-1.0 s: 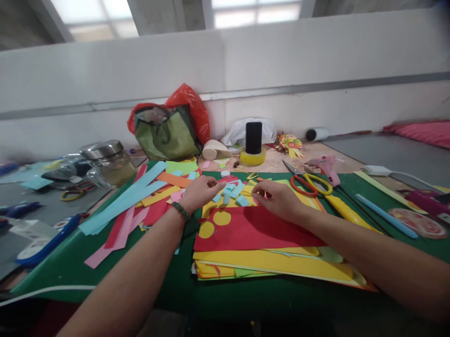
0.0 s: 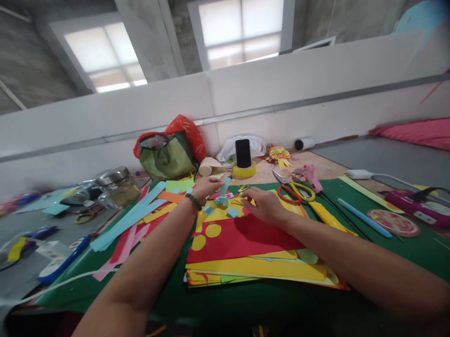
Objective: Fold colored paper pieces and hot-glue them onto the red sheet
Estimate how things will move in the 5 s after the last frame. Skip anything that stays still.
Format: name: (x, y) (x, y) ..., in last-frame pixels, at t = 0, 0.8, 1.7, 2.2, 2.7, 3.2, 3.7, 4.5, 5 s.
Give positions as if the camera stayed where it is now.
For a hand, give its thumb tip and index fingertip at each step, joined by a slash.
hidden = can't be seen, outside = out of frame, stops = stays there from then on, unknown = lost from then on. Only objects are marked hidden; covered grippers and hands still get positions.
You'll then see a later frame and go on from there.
pink hot glue gun: (309, 175) (309, 175) (309, 175) (297, 186) (275, 205) (255, 220) (256, 219) (256, 223) (305, 162)
small light blue paper piece: (224, 186) (214, 176) (245, 236) (243, 235) (241, 233) (240, 233) (239, 233) (240, 234) (234, 202)
left hand: (228, 184)/(224, 185) (212, 174)/(209, 178) (239, 232)/(234, 236) (237, 235)/(232, 236) (237, 236)/(230, 234) (234, 235)/(232, 236) (235, 236)/(231, 236) (234, 237)/(231, 236) (237, 208)/(233, 205)

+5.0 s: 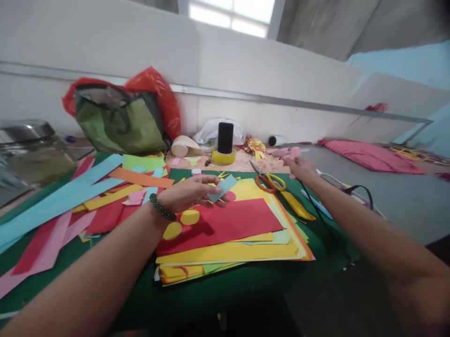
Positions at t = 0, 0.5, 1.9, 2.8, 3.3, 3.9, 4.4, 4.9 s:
pink hot glue gun: (289, 154) (285, 169) stops
small light blue paper piece: (223, 187) (220, 177) (230, 179) (229, 184) (230, 186) (187, 176) (191, 175) (194, 174)
left hand: (227, 194)/(220, 190) (221, 183)/(213, 180) (229, 184)/(227, 186) (231, 183)/(223, 185) (233, 190)/(227, 186) (184, 174)/(184, 176) (184, 185)/(188, 186) (186, 174)/(194, 171)
right hand: (282, 159)/(290, 170) (273, 172)/(278, 176) (231, 177)/(235, 182) (229, 182)/(234, 180) (230, 181)/(236, 176) (230, 185)/(232, 183) (214, 186)/(212, 187) (207, 183)/(206, 187)

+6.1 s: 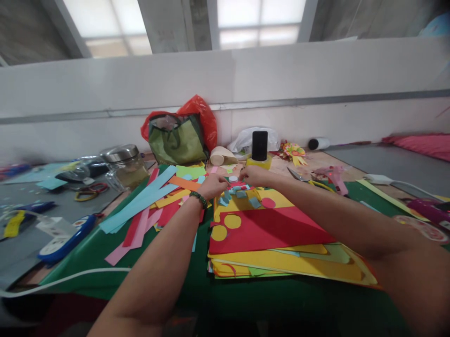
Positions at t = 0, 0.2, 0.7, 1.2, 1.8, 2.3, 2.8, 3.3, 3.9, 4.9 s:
pink hot glue gun: (335, 177) (335, 177) (335, 177) (335, 177) (335, 177) (335, 177) (335, 177) (335, 177) (335, 177) (350, 162)
small light blue paper piece: hidden hidden hidden hidden (241, 170) (243, 177) (231, 175) (210, 159) (207, 157) (268, 224)
left hand: (224, 187)/(231, 189) (221, 191)/(232, 187) (222, 188)/(233, 188) (228, 174)/(229, 178) (230, 174)/(232, 174) (233, 170)/(233, 182) (238, 170)/(238, 176) (208, 155)/(214, 153) (207, 152)/(213, 154) (272, 226)/(268, 219)
right hand: (246, 181)/(239, 183) (247, 182)/(240, 186) (249, 178)/(242, 181) (250, 188)/(248, 188) (254, 168)/(252, 170) (252, 172)/(246, 174) (235, 167)/(231, 161) (221, 187)/(221, 180) (238, 164)/(235, 166) unknown

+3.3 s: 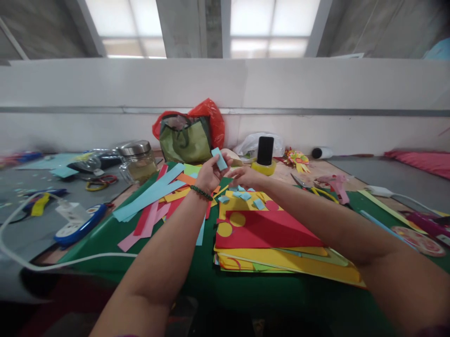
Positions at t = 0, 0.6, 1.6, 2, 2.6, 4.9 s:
pink hot glue gun: (338, 185) (338, 185) (354, 170) (357, 167) hidden (305, 212)
small light blue paper piece: (219, 159) (218, 156) (272, 223) stops
left hand: (218, 155)/(224, 153) (218, 151)/(223, 154) (276, 225)/(272, 219) (268, 228)/(267, 228) (268, 228)/(271, 227) (266, 228)/(267, 226)
right hand: (228, 186)/(228, 180) (245, 166)/(243, 167) unknown

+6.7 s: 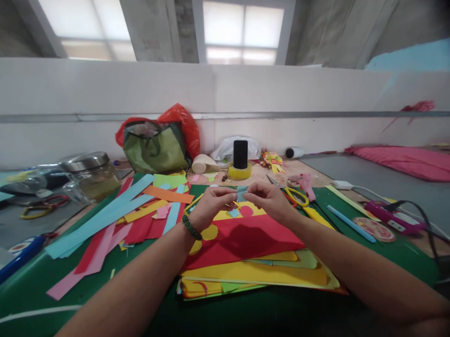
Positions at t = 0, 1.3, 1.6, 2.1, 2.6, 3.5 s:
small light blue paper piece: (241, 192) (243, 197) (243, 196) (194, 179) hidden hidden
left hand: (243, 196)/(240, 197) (245, 198)/(241, 199) (245, 197)/(239, 201) (195, 177)/(193, 178) (206, 191)/(209, 192) (228, 174)/(226, 191)
right hand: (240, 195)/(248, 199) (242, 199)/(245, 190) (240, 202)/(242, 190) (250, 182)/(254, 188) (251, 182)/(255, 195) (278, 161)/(275, 169)

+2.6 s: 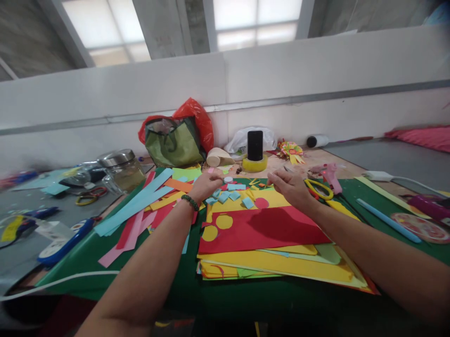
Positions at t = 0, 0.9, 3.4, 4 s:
light green paper sheet: (186, 173) (186, 173) (188, 175) (153, 142)
long light blue paper strip: (137, 198) (137, 198) (137, 198) (147, 189)
left hand: (220, 183)/(223, 184) (241, 165)/(240, 182) (181, 170)/(175, 170) (139, 128)/(142, 129)
right hand: (265, 173)/(270, 187) (296, 151)/(292, 159) (266, 181)/(259, 176) (270, 175)/(264, 172)

